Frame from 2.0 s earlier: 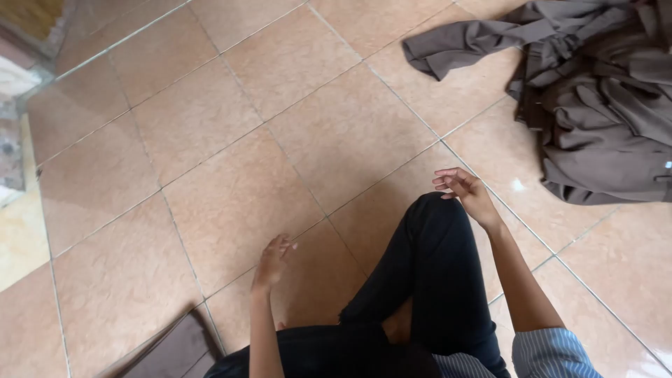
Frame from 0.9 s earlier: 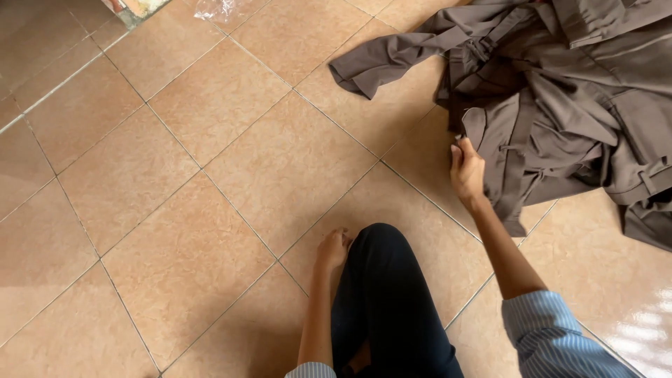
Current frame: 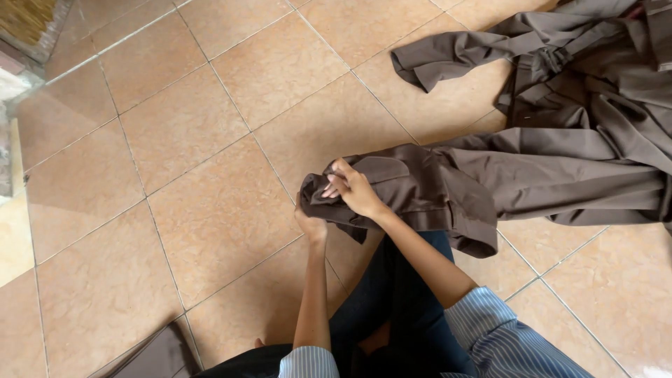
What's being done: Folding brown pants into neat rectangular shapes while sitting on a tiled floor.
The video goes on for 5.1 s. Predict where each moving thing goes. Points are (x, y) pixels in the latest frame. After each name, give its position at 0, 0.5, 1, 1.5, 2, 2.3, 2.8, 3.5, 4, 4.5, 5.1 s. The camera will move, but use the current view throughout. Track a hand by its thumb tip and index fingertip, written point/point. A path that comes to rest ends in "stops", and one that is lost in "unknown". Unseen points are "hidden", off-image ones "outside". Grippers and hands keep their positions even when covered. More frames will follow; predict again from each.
brown pants: (472, 187) (457, 197) (365, 182) (332, 198) (301, 220) (301, 223) (322, 208) (315, 210) (307, 215) (315, 211) (324, 216)
left hand: (317, 191)/(317, 189) (291, 222)/(290, 211) (220, 246)/(216, 233) (207, 282)/(206, 275) (153, 281)/(150, 266) (203, 264)/(172, 247) (226, 255)/(210, 266) (208, 272)/(199, 257) (256, 274)/(246, 265) (248, 276)/(241, 271) (250, 255)/(251, 249)
right hand: (329, 177)/(327, 175) (507, 212)/(500, 173) (388, 135)/(388, 116) (335, 253)/(311, 217) (366, 182)/(334, 157) (347, 165)/(355, 126) (335, 234)/(329, 183) (332, 238)/(316, 224) (333, 220)/(337, 202) (332, 207)/(326, 194) (282, 232)/(274, 211)

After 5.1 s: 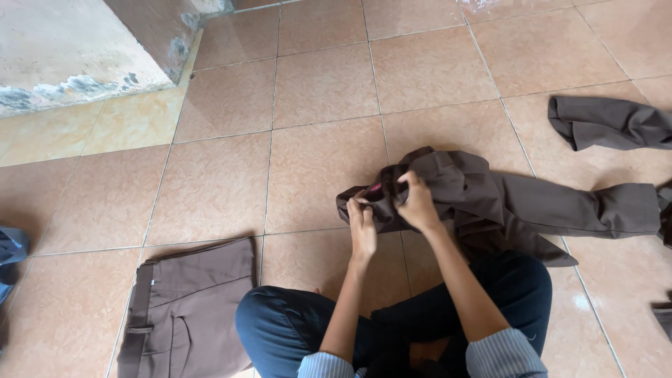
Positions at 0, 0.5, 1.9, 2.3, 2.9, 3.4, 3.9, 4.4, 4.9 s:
brown pants: (467, 197) (462, 190) (437, 111) (427, 179) (433, 193) (433, 192) (427, 190) (395, 188) (365, 176)
left hand: (368, 207)/(370, 203) (390, 193)/(373, 187) (273, 149)/(277, 147) (299, 212)/(298, 212) (358, 216)/(351, 209) (415, 232)/(411, 230) (385, 211)/(383, 207) (324, 172)/(327, 176) (274, 148)/(280, 151)
right hand: (398, 201)/(401, 180) (381, 213)/(378, 191) (499, 84)/(501, 83) (467, 195)/(469, 198) (455, 214)/(455, 216) (477, 205)/(473, 209) (455, 219)/(464, 204) (437, 206)/(436, 205) (478, 195)/(479, 195)

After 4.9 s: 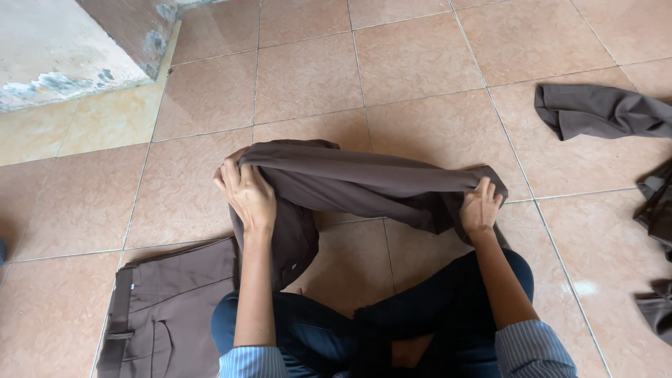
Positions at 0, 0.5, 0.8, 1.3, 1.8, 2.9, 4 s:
brown pants: (352, 184) (339, 177) (342, 206) (367, 203) (385, 207) stops
left hand: (252, 160)/(260, 163) (219, 179)/(219, 174) (226, 192)/(228, 186) (247, 219)/(252, 209) (274, 227)/(270, 215) (333, 237)/(337, 238) (386, 234)/(386, 225)
right hand: (469, 198)/(470, 198) (465, 168)/(465, 167) (448, 209)/(449, 211) (520, 176)/(524, 169) (417, 230)/(410, 221) (432, 215)/(432, 212) (415, 228)/(416, 221)

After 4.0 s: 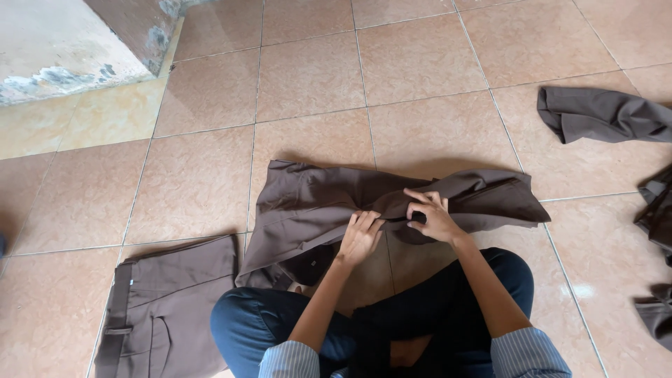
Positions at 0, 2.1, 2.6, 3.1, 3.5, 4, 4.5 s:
brown pants: (383, 205) (388, 168) (398, 206) (398, 205) (410, 194) (416, 209) (417, 208)
left hand: (382, 229)/(382, 221) (248, 219)/(248, 218) (266, 243)/(259, 249) (343, 230)/(322, 219) stops
right hand: (411, 225)/(412, 217) (517, 185)/(501, 175) (495, 250)/(491, 248) (503, 187)/(532, 181) (574, 156)/(578, 150) (575, 206)/(584, 206) (616, 236)/(617, 238)

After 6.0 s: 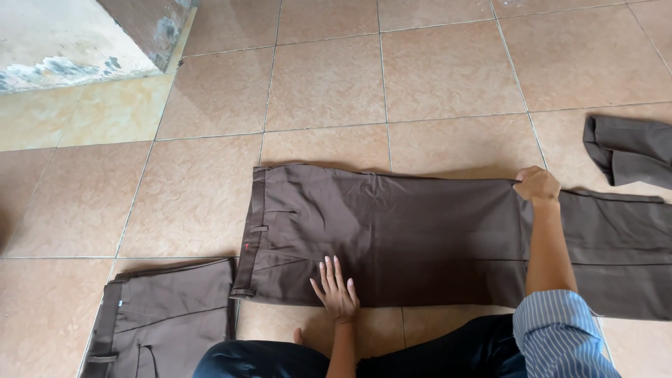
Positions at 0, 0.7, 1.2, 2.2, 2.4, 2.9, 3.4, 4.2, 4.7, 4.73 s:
brown pants: (457, 239) (453, 245) (447, 248) (441, 251) (439, 249) (449, 251) (449, 256) (453, 246) (446, 236) (444, 232)
left hand: (349, 279)/(335, 258) (354, 276)/(332, 261) (340, 278)/(331, 262) (266, 256)/(264, 271) (278, 262)/(277, 291) (263, 249)/(273, 241) (265, 247)/(267, 247) (354, 271)/(336, 252) (383, 239)/(368, 217) (384, 239)/(370, 217)
right hand: (520, 188)/(518, 183) (410, 218)/(412, 199) (349, 259)/(345, 240) (295, 237)/(299, 230) (309, 198)/(313, 187) (288, 252)/(276, 233) (334, 279)/(315, 250) (403, 243)/(400, 222) (467, 231)/(463, 205) (469, 239)/(464, 213)

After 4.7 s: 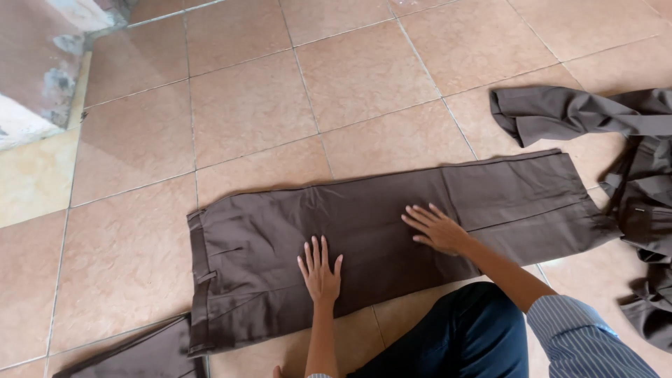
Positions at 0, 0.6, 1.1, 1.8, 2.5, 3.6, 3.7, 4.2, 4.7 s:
left hand: (340, 257)/(321, 238) (342, 261)/(322, 241) (345, 262)/(324, 241) (347, 262)/(326, 241) (348, 261)/(329, 240) (509, 259)/(511, 235) (505, 237)/(512, 219) (465, 257)/(469, 253) (461, 285)/(466, 274)
right hand: (417, 237)/(408, 214) (457, 203)/(456, 182) (524, 185)/(534, 166) (562, 196)/(575, 180) (567, 213)/(578, 194) (631, 161)/(644, 155) (637, 136)/(647, 128) (639, 216)/(648, 214) (619, 239)/(646, 247)

